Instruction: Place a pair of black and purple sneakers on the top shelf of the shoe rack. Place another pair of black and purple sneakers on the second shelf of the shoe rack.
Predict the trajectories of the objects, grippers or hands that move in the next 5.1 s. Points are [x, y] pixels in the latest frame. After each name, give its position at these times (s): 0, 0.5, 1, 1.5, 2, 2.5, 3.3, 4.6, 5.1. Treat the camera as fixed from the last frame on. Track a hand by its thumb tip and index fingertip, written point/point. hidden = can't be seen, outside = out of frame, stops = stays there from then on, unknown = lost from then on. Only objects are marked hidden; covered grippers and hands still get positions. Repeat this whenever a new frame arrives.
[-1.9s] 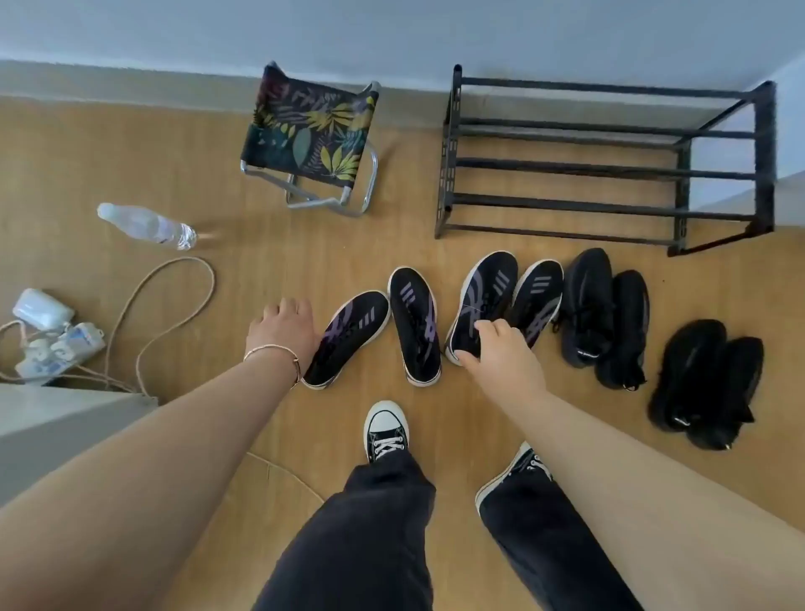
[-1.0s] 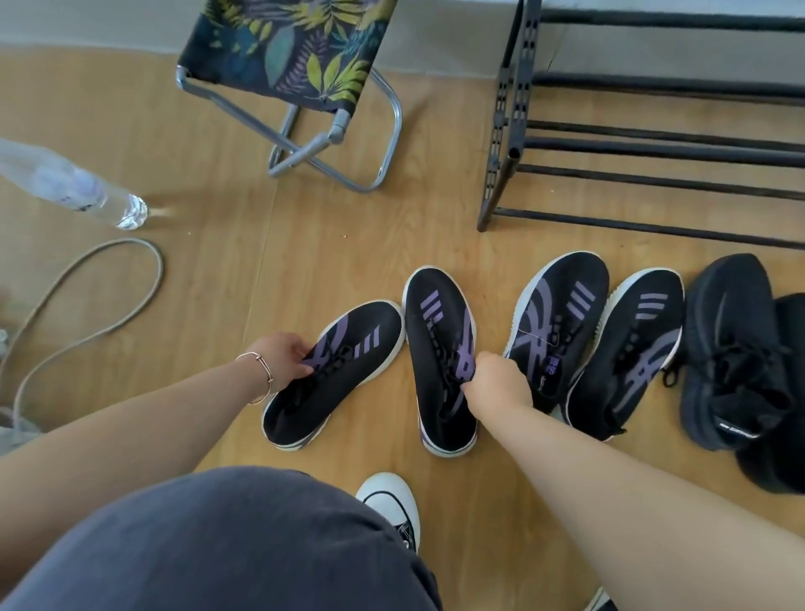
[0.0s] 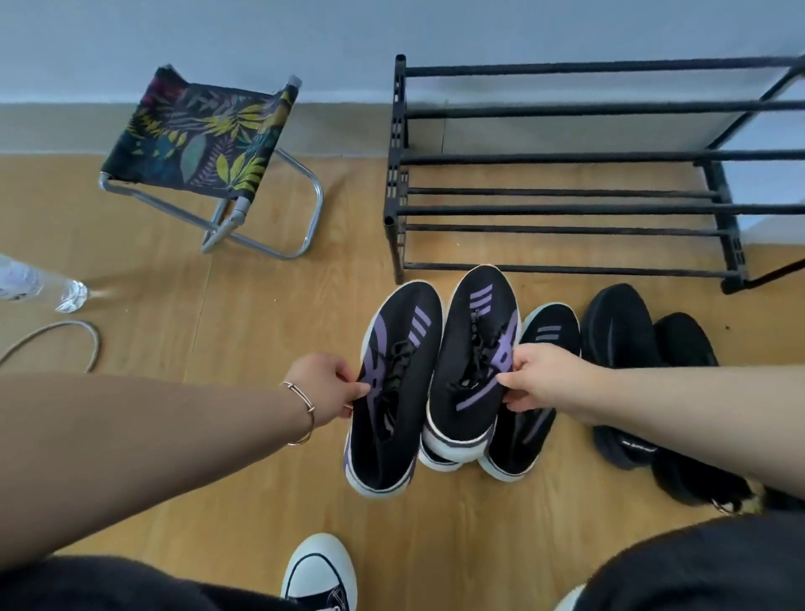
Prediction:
black and purple sneaker: [394, 384] [494, 284] [494, 232] [487, 212] [480, 186] [479, 190] [500, 207] stops
black and purple sneaker: [474, 359] [578, 275] [558, 240] [551, 215] [542, 189] [538, 192] [573, 208] stops
black and purple sneaker: [440, 459] [440, 459] [440, 459] [440, 459] [440, 459] [440, 459] [440, 459] [475, 394] [515, 378]
black and purple sneaker: [528, 416] [528, 416] [528, 416] [528, 416] [528, 416] [528, 416] [528, 416] [533, 399] [593, 382]
left hand: [363, 385]/[350, 390] [452, 293]/[444, 306] [449, 240]/[447, 248] [451, 247]/[434, 232] [439, 240]/[429, 209] [424, 247]/[422, 211] [458, 294]/[451, 253] [448, 409]/[439, 385] [480, 405]/[470, 374]
right hand: [499, 376]/[493, 379] [577, 305]/[579, 291] [562, 259]/[561, 246] [547, 248]/[545, 230] [537, 234]/[536, 216] [532, 234]/[532, 227] [562, 310]/[573, 269] [546, 430]/[558, 421] [609, 432]/[619, 413]

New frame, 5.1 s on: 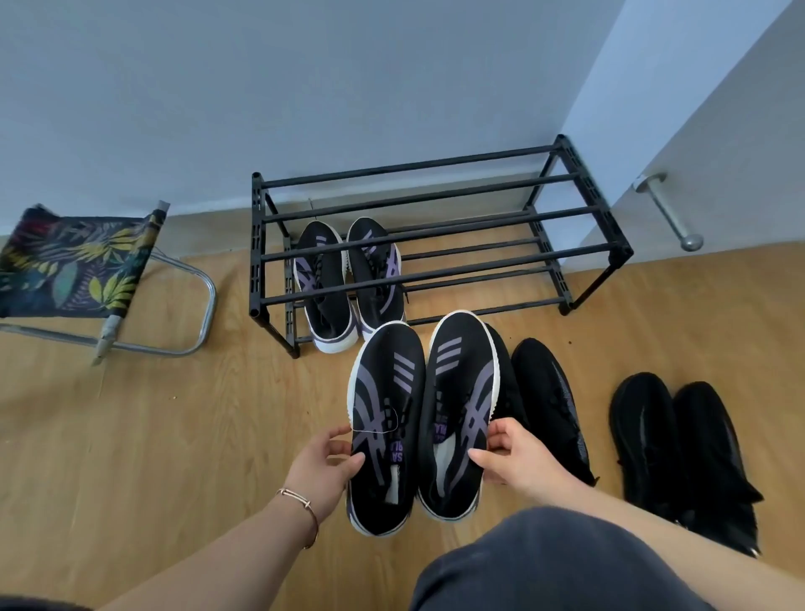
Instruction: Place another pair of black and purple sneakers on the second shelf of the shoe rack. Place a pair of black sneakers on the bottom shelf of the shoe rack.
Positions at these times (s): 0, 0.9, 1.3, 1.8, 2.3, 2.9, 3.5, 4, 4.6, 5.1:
black and purple sneaker: [385, 426] [313, 235] [299, 219] [300, 228] [298, 227] [290, 221] stops
black and purple sneaker: [458, 413] [393, 213] [365, 210] stops
left hand: [361, 457]/[352, 430] [289, 259]/[280, 239] [275, 238]/[269, 226] [275, 239]/[265, 226] [250, 230]/[234, 228] [367, 160]/[333, 118] [497, 298]/[471, 251] [495, 380]/[471, 350] [489, 419]/[461, 407] [482, 424]/[461, 420]
right hand: [468, 455]/[478, 436] [414, 230]/[419, 221] [384, 210]/[386, 212] [380, 216]/[393, 217] [387, 208]/[404, 199] [468, 166]/[503, 113] [619, 304]/[647, 255] [593, 402]/[611, 377] [561, 421]/[574, 419] [554, 420]/[557, 426]

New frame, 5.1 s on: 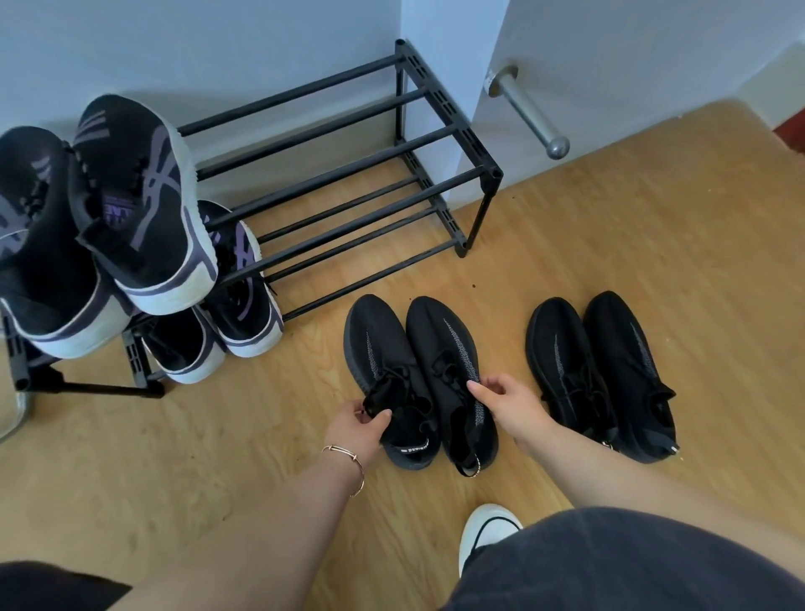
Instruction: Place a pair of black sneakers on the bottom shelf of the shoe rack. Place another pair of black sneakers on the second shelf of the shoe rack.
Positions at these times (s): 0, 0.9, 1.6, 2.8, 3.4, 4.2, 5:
all-black sneaker: [391, 380] [337, 259] [331, 235] [343, 237] stops
all-black sneaker: [452, 383] [396, 248] [382, 217] [395, 216] stops
all-black sneaker: [569, 370] [569, 370] [569, 370] [569, 370] [569, 370] [569, 370] [648, 370]
all-black sneaker: [630, 374] [630, 374] [630, 374] [630, 374] [630, 374] [630, 374] [656, 377]
left hand: [392, 411]/[374, 409] [330, 284]/[327, 286] [328, 257]/[325, 256] [360, 269]/[321, 248] [513, 333]/[486, 280] [562, 384]/[527, 372] [563, 400]/[548, 396]
right hand: [467, 382]/[475, 384] [412, 245]/[416, 254] [395, 206]/[407, 218] [431, 250]/[445, 225] [609, 367]/[640, 334] [669, 392]/[689, 389] [649, 407]/[647, 400]

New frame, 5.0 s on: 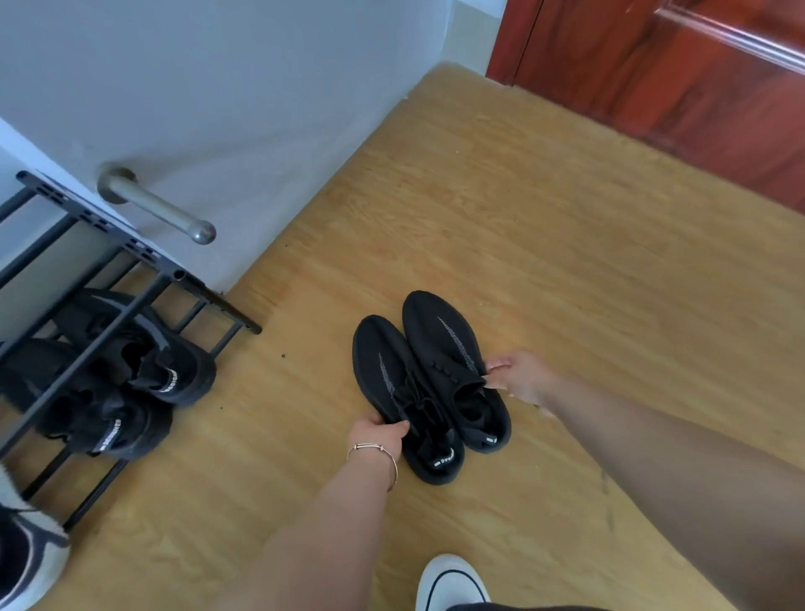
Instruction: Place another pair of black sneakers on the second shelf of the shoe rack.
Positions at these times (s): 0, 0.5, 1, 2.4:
all-black sneaker: [405, 398] [317, 476] outside outside
all-black sneaker: [455, 369] [412, 403] [248, 425] [24, 294]
left hand: [408, 424]/[398, 425] [339, 456]/[327, 440] [156, 518]/[158, 492] outside
right hand: [483, 384]/[485, 374] [451, 421]/[448, 405] [311, 427]/[307, 406] [46, 281]/[68, 276]

